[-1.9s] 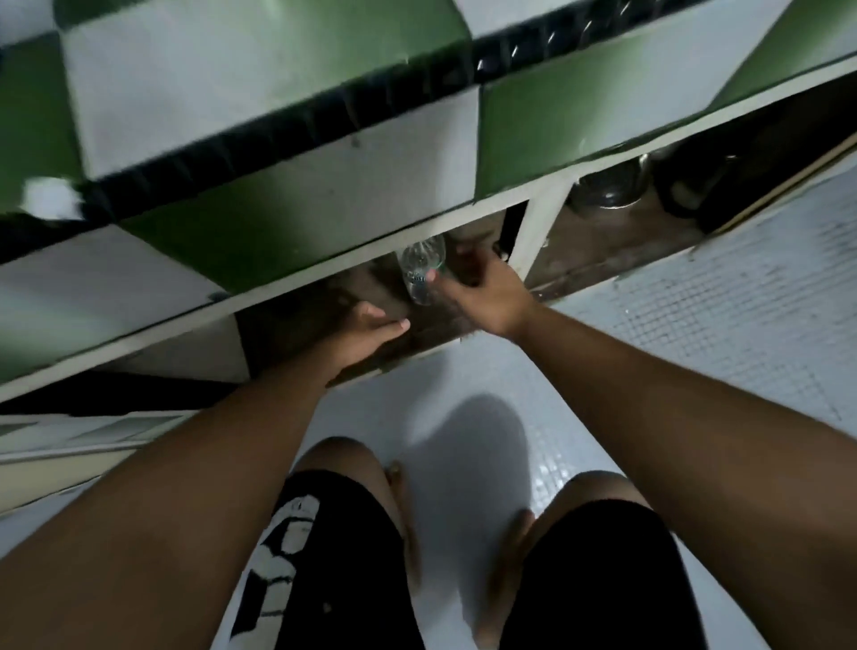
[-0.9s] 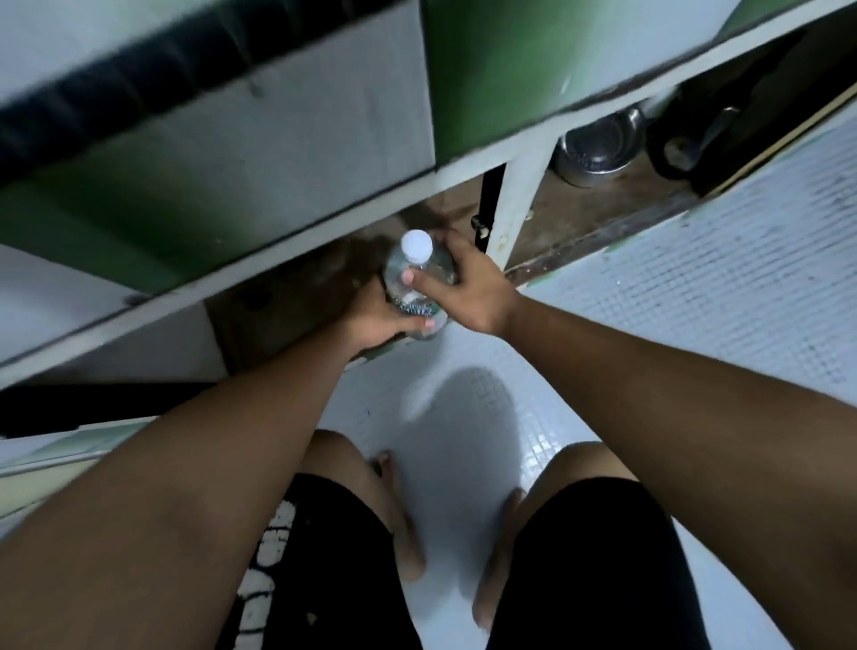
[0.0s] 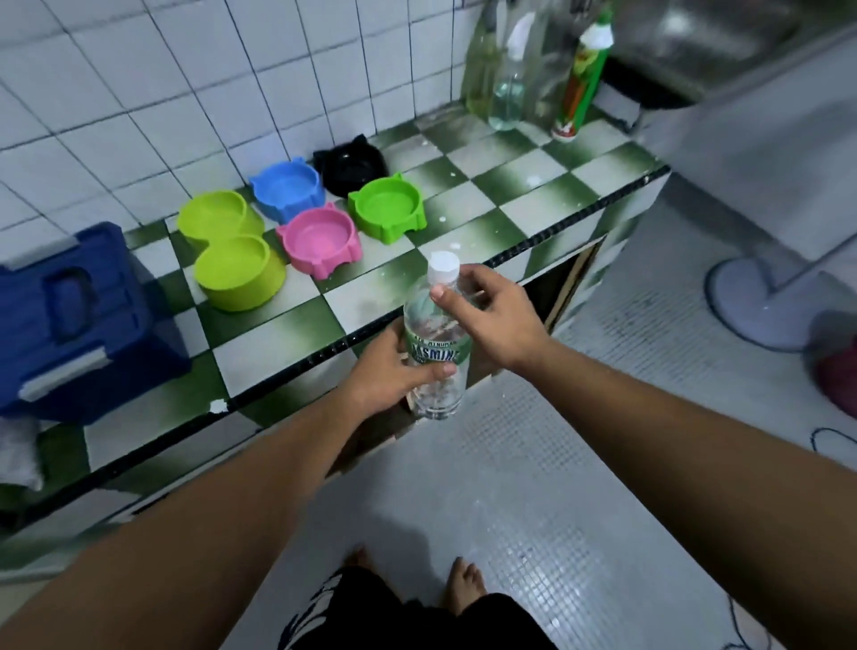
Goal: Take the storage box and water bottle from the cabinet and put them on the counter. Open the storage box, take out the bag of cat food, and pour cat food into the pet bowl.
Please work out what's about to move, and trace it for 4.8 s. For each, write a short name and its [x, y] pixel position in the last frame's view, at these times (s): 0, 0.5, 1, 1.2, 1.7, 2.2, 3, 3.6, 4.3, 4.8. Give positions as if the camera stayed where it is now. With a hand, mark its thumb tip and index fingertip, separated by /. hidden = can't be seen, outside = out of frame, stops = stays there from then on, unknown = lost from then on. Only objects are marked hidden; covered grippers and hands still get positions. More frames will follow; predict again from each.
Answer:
clear water bottle with green label: [438, 340] [480, 201] [506, 129] [501, 125] [492, 128] [503, 140] [503, 140] hidden hidden hidden
left hand: [458, 369]/[436, 325] [491, 210]/[470, 180] [518, 113]/[497, 91] [521, 97]/[504, 80] [523, 97]/[497, 67] [490, 128]/[460, 116] [161, 291]/[148, 292] [75, 363]/[62, 363] [62, 371]/[60, 365] [66, 370]/[58, 365]
right hand: [435, 288]/[445, 281] [485, 94]/[494, 117] [512, 2]/[518, 38] outside/[524, 32] [522, 6]/[529, 21] [517, 97]/[542, 65] [201, 267]/[209, 258] [57, 245]/[56, 242] [69, 233]/[71, 238] [72, 232]/[69, 236]

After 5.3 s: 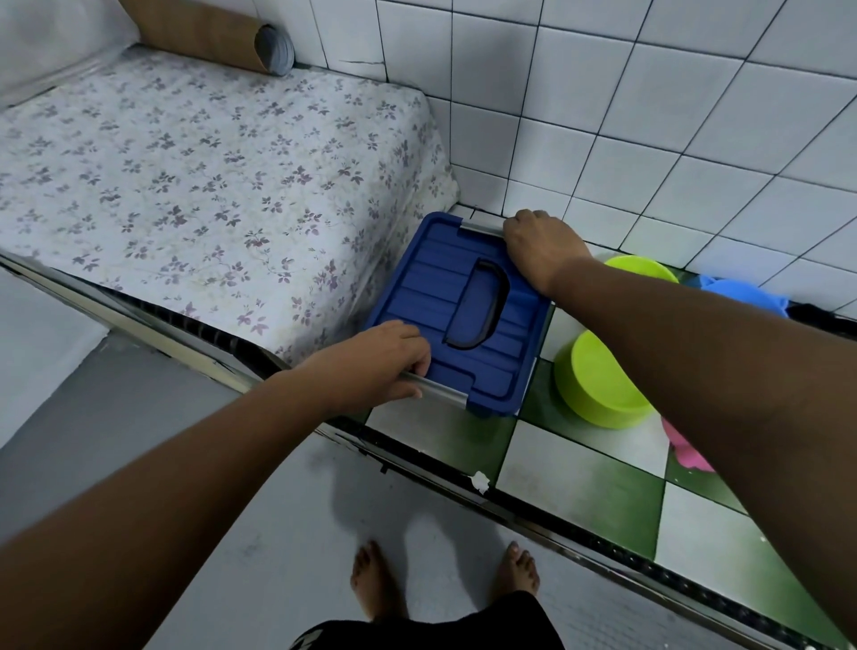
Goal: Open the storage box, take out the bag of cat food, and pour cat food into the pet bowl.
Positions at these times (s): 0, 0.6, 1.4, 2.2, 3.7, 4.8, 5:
blue storage box lid: [463, 310] [463, 310] [470, 306] [488, 271] [278, 194] [249, 188] [249, 188]
left hand: [426, 388]/[419, 375] [410, 395]/[411, 382] [402, 305]/[381, 276] [431, 278]/[396, 225] [219, 208]/[191, 177] [390, 236]/[369, 194] [427, 276]/[417, 233]
right hand: [525, 240]/[517, 231] [523, 226]/[526, 241] [536, 279]/[562, 265] [540, 247]/[606, 213] [288, 178]/[325, 149] [458, 208]/[484, 191] [477, 255]/[490, 237]

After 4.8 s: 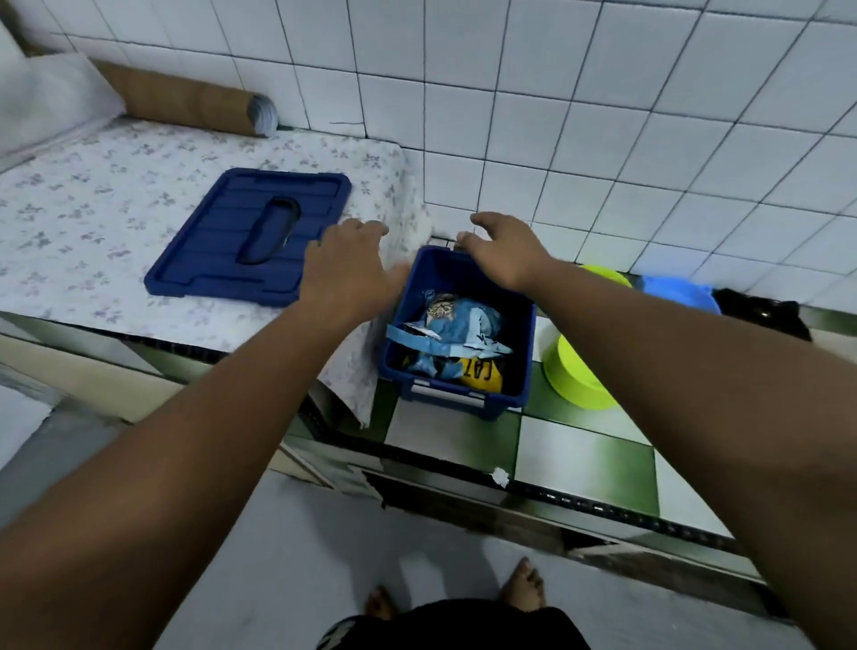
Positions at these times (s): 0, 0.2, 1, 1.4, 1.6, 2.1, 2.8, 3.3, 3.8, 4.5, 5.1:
blue cat food bag: [453, 330] [453, 330] [461, 324] [462, 313] [462, 310] [466, 293] [498, 250] [558, 229] [699, 220] outside [844, 275]
left hand: [407, 261]/[381, 228] [439, 292]/[423, 259] [432, 322]/[429, 318] [421, 287]/[421, 290] [421, 306]/[418, 296] [408, 269]/[410, 267] [466, 310]/[445, 253] [535, 290]/[506, 225] [679, 288]/[654, 248] [849, 319]/[829, 305] outside/[826, 309]
right hand: [459, 234]/[474, 219] [478, 270]/[482, 257] [505, 326]/[502, 324] [513, 285]/[508, 286] [512, 283]/[508, 284] [523, 256]/[516, 259] [548, 192]/[538, 189] [630, 172]/[626, 174] [809, 157]/[794, 156] outside outside

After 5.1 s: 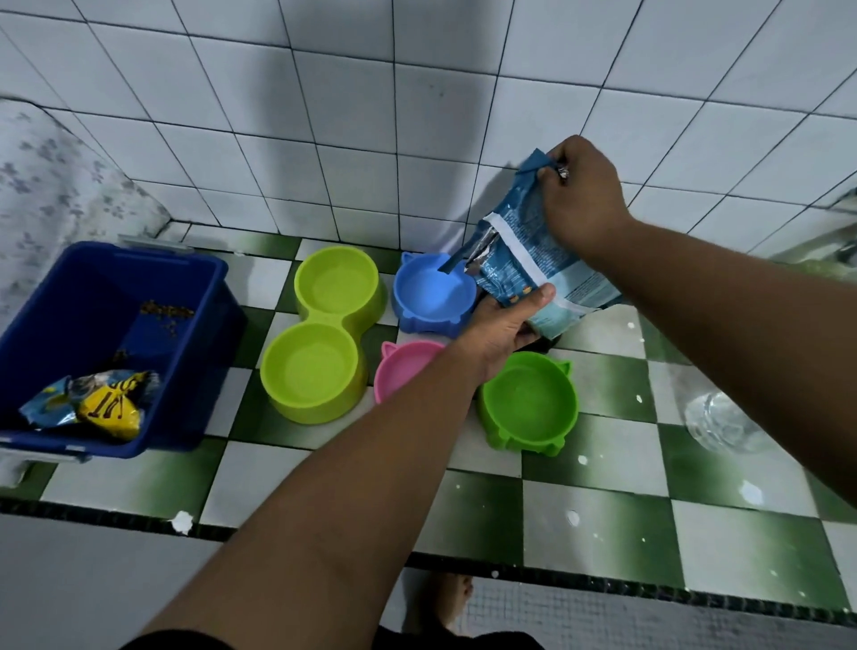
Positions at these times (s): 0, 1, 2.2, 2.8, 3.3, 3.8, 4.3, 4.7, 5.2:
blue cat food bag: [533, 252] [524, 257] [516, 248] [510, 247] [507, 244] [518, 245] [541, 233] [611, 247] [610, 280]
left hand: [560, 294]/[541, 287] [540, 282]/[536, 286] [556, 264]/[544, 275] [529, 269]/[533, 280] [528, 257]/[537, 275] [528, 271]/[517, 275] [537, 271]/[518, 262] [615, 285]/[596, 278] [638, 306]/[634, 310]
right hand: [553, 163]/[548, 164] [514, 165]/[512, 167] [487, 160]/[489, 162] [480, 161]/[486, 165] [470, 159]/[476, 164] [509, 158]/[512, 166] [557, 141]/[558, 149] [608, 144]/[611, 149] [586, 195]/[585, 200]

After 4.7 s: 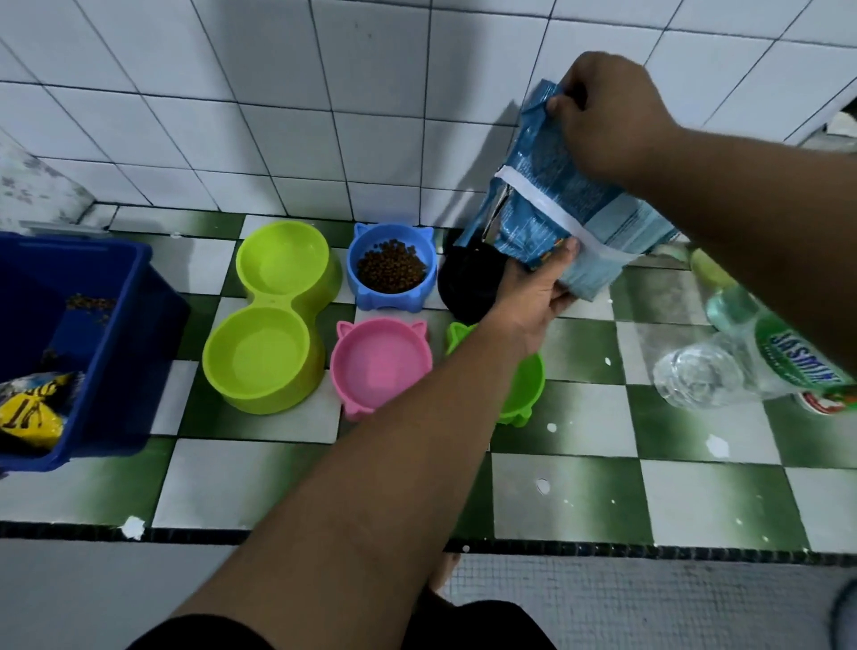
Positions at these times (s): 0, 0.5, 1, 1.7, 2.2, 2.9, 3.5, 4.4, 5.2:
blue cat food bag: [569, 204] [571, 240] [569, 245] [572, 254] [572, 246] [573, 238] [577, 241] [569, 245] [440, 331]
left hand: [576, 245]/[558, 239] [602, 266]/[598, 271] [600, 266]/[593, 271] [603, 268]/[585, 276] [614, 259]/[589, 270] [609, 257]/[604, 267] [618, 249]/[601, 266] [603, 278]/[569, 277] [486, 346]/[482, 338]
right hand: [558, 84]/[564, 91] [540, 147]/[541, 153] [535, 156]/[536, 162] [530, 163]/[530, 173] [543, 151]/[544, 171] [546, 144]/[547, 155] [565, 149]/[565, 167] [578, 143]/[578, 168] [359, 257]/[378, 262]

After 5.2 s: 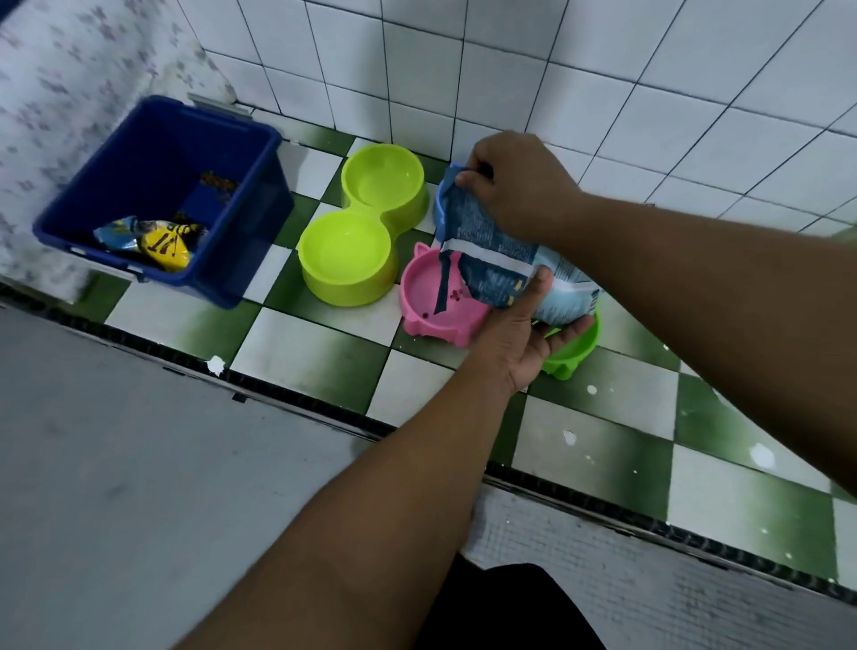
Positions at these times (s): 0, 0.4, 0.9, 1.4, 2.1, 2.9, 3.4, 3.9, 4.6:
blue cat food bag: [513, 257] [504, 257] [516, 261] [558, 266] [660, 293] [632, 311] [632, 311] [676, 328] [694, 336]
left hand: [552, 282]/[549, 279] [544, 278]/[543, 285] [551, 284]/[544, 285] [579, 299]/[556, 289] [669, 343]/[645, 315] [695, 329]/[673, 336] [672, 334]/[671, 339] [681, 365]/[659, 354] [615, 292]/[621, 322]
right hand: [460, 166]/[474, 178] [441, 173]/[459, 185] [463, 164]/[480, 176] [536, 170]/[542, 182] [666, 206]/[670, 223] [579, 223]/[595, 234] [580, 226]/[597, 237] [667, 249]/[683, 268] [822, 281]/[792, 301]

